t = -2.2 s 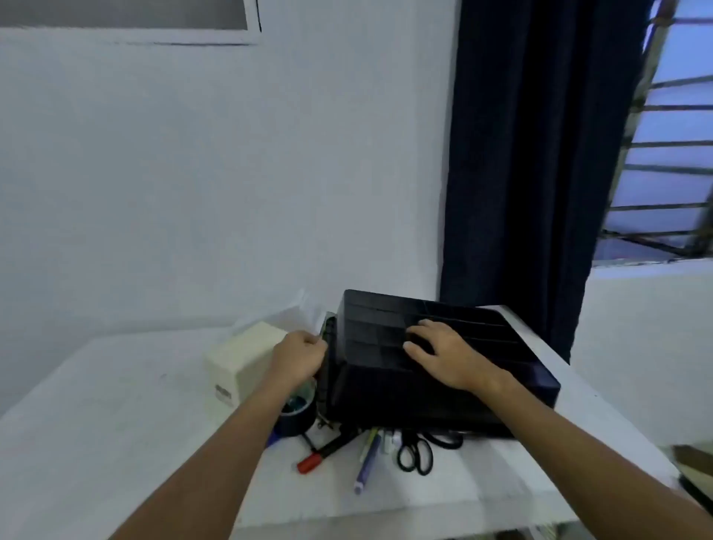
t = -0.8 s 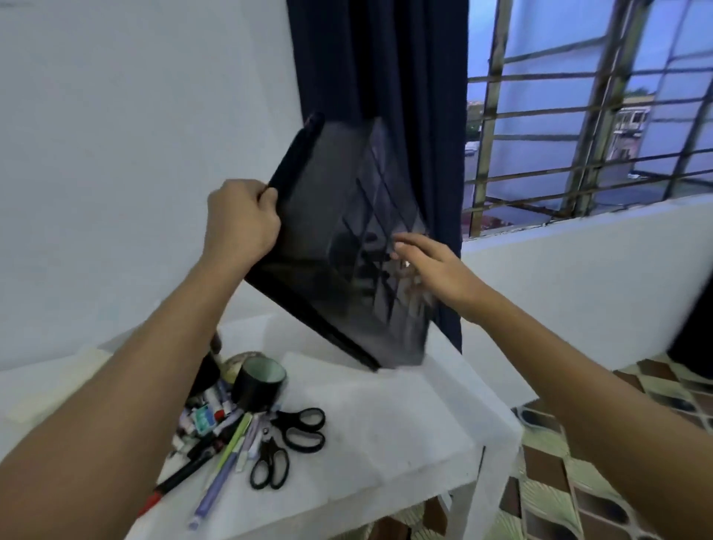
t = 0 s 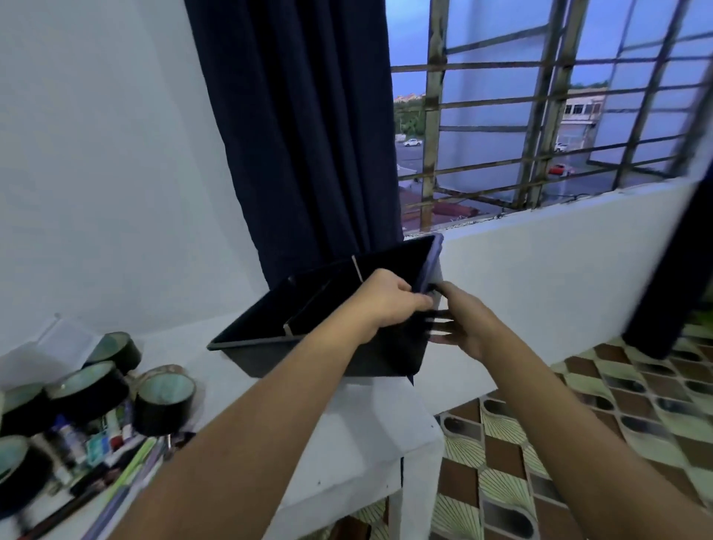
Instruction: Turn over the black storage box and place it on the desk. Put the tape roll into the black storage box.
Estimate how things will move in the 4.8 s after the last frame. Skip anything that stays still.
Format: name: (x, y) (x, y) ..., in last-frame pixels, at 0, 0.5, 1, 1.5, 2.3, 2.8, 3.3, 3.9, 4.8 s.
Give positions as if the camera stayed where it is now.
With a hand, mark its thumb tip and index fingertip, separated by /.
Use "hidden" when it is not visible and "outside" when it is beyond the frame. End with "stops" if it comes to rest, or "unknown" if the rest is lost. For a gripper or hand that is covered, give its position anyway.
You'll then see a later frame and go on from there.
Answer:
black storage box: (329, 315) (342, 339) (342, 342) (318, 344) (319, 338) (314, 331) stops
black tape roll: (18, 473) (18, 473) (18, 473) (18, 473) (18, 473) (5, 482) (16, 464) (164, 297) (236, 326)
black tape roll: (89, 392) (89, 392) (89, 392) (89, 392) (89, 392) (84, 392) (90, 398) (214, 288) (276, 318)
left hand: (433, 301)/(421, 308) (437, 360)/(440, 367) (260, 337)/(247, 327) (203, 363)/(200, 338) (155, 349)/(150, 334) (7, 443)/outside outside (143, 302)/(149, 301) (229, 339)/(231, 337)
right hand: (431, 288)/(418, 295) (455, 337)/(444, 333) (436, 342)/(435, 322) (406, 316)/(401, 306) (306, 295)/(302, 282) (86, 393)/(84, 382) (91, 396)/(91, 389) (218, 292)/(211, 282) (279, 330)/(281, 325)

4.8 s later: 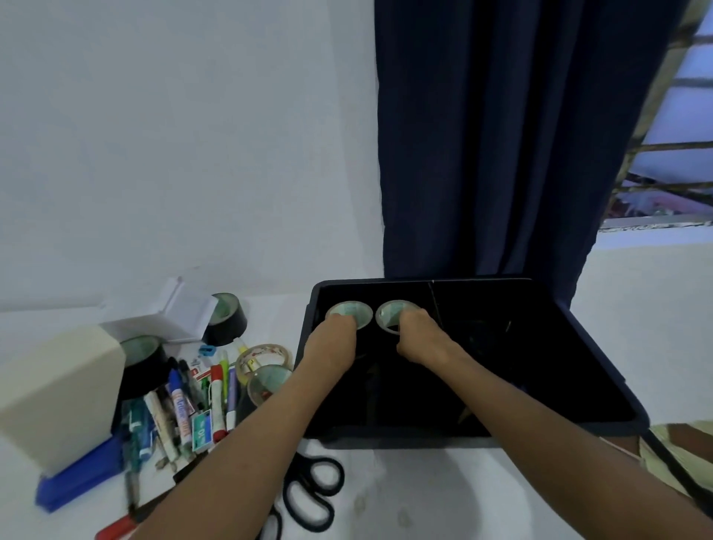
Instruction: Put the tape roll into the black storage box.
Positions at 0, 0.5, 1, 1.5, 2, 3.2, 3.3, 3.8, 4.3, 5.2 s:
black tape roll: (141, 364) (141, 364) (141, 364) (141, 357) (141, 349) (271, 292) (311, 301) (352, 358) (352, 371) (342, 371)
black tape roll: (224, 318) (224, 318) (224, 318) (224, 318) (220, 317) (331, 281) (370, 296) (398, 360) (403, 368) (404, 370)
left hand: (343, 337)/(344, 333) (343, 344)/(345, 336) (350, 346)/(345, 328) (174, 343)/(172, 336) (165, 368)/(166, 363) (270, 299)/(275, 311) (310, 303)/(307, 306) (355, 370)/(339, 369) (352, 397)/(345, 387) (245, 357)/(227, 369)
right hand: (403, 341)/(403, 333) (408, 342)/(405, 334) (404, 343)/(402, 336) (255, 310)/(248, 303) (236, 330)/(223, 319) (352, 283)/(345, 287) (389, 303)/(378, 297) (426, 385)/(422, 389) (420, 391)/(412, 390) (295, 334)/(286, 337)

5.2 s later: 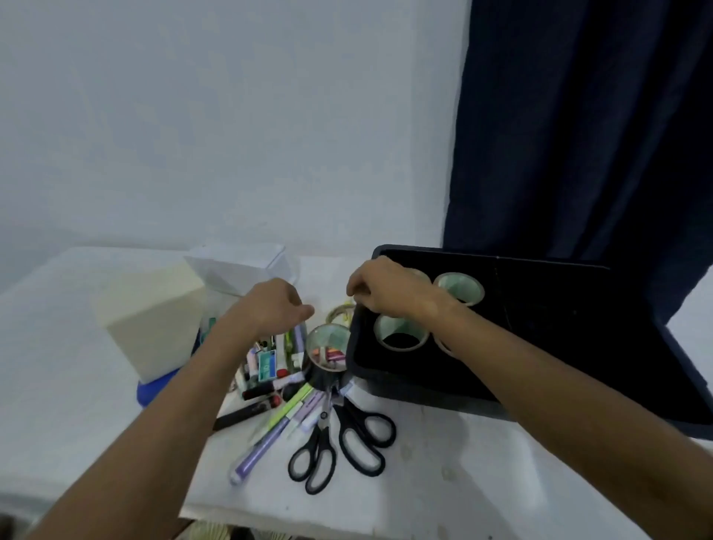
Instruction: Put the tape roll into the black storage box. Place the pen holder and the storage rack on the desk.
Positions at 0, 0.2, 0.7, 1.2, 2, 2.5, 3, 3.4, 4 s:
black tape roll: (328, 356) (328, 356) (324, 352) (295, 299) (424, 267) (433, 272) stops
thin clear yellowish tape roll: (342, 316) (342, 316) (340, 320) (323, 268) (447, 324) (433, 323) (429, 321) (430, 322) (439, 315)
left hand: (312, 305)/(295, 315) (312, 322)/(291, 348) (302, 340)/(312, 337) (272, 290)/(278, 296) (403, 267)/(409, 273) (417, 259)/(413, 271) (419, 258)/(415, 252) (384, 258)/(389, 259) (156, 265)/(162, 257)
right hand: (360, 291)/(350, 293) (340, 289)/(332, 289) (347, 303)/(340, 301) (336, 246)/(342, 250) (461, 300)/(461, 303) (451, 298)/(460, 296) (447, 300)/(456, 296) (425, 282)/(434, 292) (243, 291)/(242, 290)

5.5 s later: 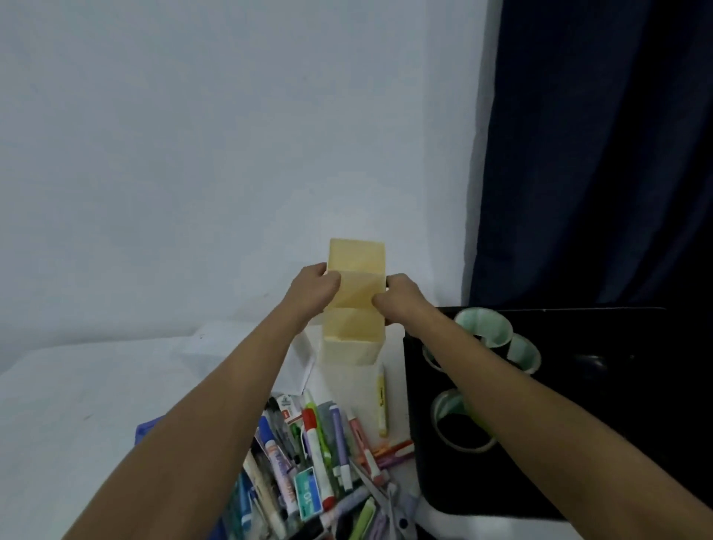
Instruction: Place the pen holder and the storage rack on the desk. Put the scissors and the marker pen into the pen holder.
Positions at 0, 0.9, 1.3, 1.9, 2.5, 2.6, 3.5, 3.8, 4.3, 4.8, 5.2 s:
pale yellow pen holder: (355, 301) (334, 313) (328, 315) (325, 322) stops
white translucent storage rack: (239, 351) (239, 351) (239, 351) (255, 342) (233, 288) (230, 280) (256, 302) (253, 296) stops
small black-handled scissors: (393, 523) (393, 523) (393, 523) (393, 523) (393, 523) (393, 523) (393, 523) (393, 523) (393, 523) outside outside
large black-handled scissors: (399, 514) (399, 514) (399, 514) (399, 514) (399, 514) (399, 514) (399, 514) (399, 514) (399, 514) outside outside
left hand: (334, 281)/(344, 284) (320, 292)/(309, 296) (308, 285)/(298, 280) (223, 379)/(208, 307) (206, 291)/(201, 286) (205, 286)/(192, 274) (240, 321)/(232, 286) (239, 343)/(241, 331) (298, 458)/(308, 439) outside outside
right hand: (383, 301)/(369, 297) (358, 307)/(355, 293) (339, 299)/(348, 285) (236, 336)/(257, 310) (268, 277)/(268, 297) (268, 279)/(277, 303) (266, 276)/(258, 289) (268, 315)/(282, 310) (323, 445)/(322, 436) outside outside

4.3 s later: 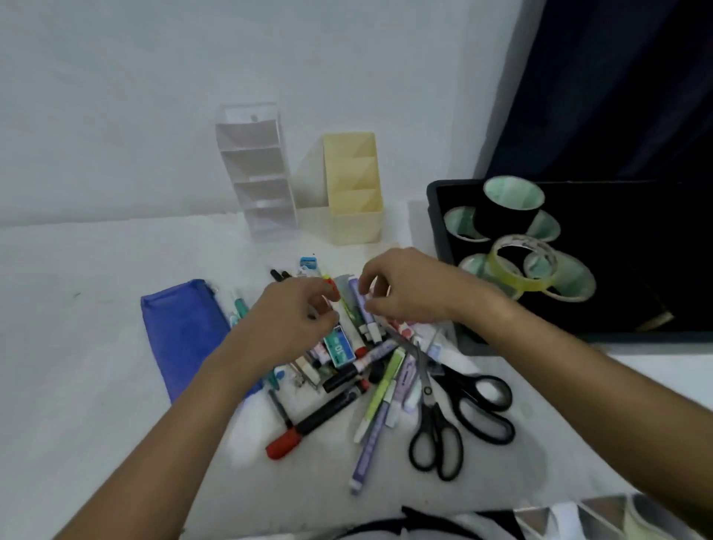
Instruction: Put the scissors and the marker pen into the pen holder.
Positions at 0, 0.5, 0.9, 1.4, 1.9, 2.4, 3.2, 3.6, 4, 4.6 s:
small black-handled scissors: (432, 429) (432, 435) (433, 420) (383, 200) (334, 78) (338, 137) stops
large black-handled scissors: (461, 389) (470, 392) (471, 388) (454, 247) (377, 92) (362, 125) (352, 125) stops
left hand: (336, 311)/(342, 296) (422, 416)/(473, 414) (421, 404)/(447, 399) (394, 231)/(397, 170) (328, 76)/(326, 65) (342, 128)/(338, 145) (311, 203)/(318, 196) (269, 274)/(281, 269) (320, 303)/(344, 295) (340, 328)/(347, 312)
right hand: (365, 295)/(360, 290) (474, 411)/(483, 400) (477, 443)/(476, 390) (465, 247)/(480, 253) (387, 82)/(388, 82) (376, 118)/(376, 116) (323, 193)/(324, 187) (311, 288)/(315, 280) (379, 308)/(388, 294) (396, 358)/(384, 352)

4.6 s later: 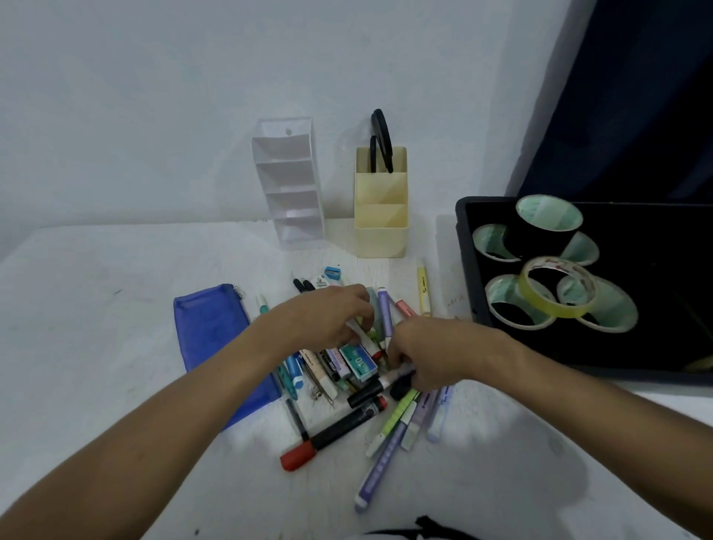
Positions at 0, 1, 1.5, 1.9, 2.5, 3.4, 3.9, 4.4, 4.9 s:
white marker with red cap: (363, 336) (352, 142) (361, 174) (360, 190) (358, 193) (358, 193) (358, 193) (358, 193) hidden
white marker with black cap: (381, 384) (409, 148) (385, 178) (373, 191) (370, 193) (370, 193) (370, 193) (370, 193) hidden
black marker with red cap: (334, 432) (334, 432) (334, 432) (334, 432) (334, 432) (341, 401) (313, 382) (302, 180) (386, 156)
white marker with blue cap: (339, 363) (339, 363) (339, 363) (339, 363) (339, 363) (321, 334) (314, 325) (393, 181) (409, 163)
left hand: (360, 342)/(367, 326) (352, 131)/(350, 111) (359, 170)/(366, 159) (361, 190)/(363, 189) (325, 284)/(329, 267) (340, 397)/(351, 379) (300, 379)/(313, 361) (316, 200)/(310, 178) (392, 174)/(384, 157)
right hand: (415, 377)/(403, 370) (423, 135)/(421, 141) (388, 179)/(387, 185) (372, 193)/(375, 181) (350, 292)/(346, 281) (330, 347)/(350, 338) (316, 334)/(342, 330) (394, 172)/(400, 184) (410, 158)/(406, 174)

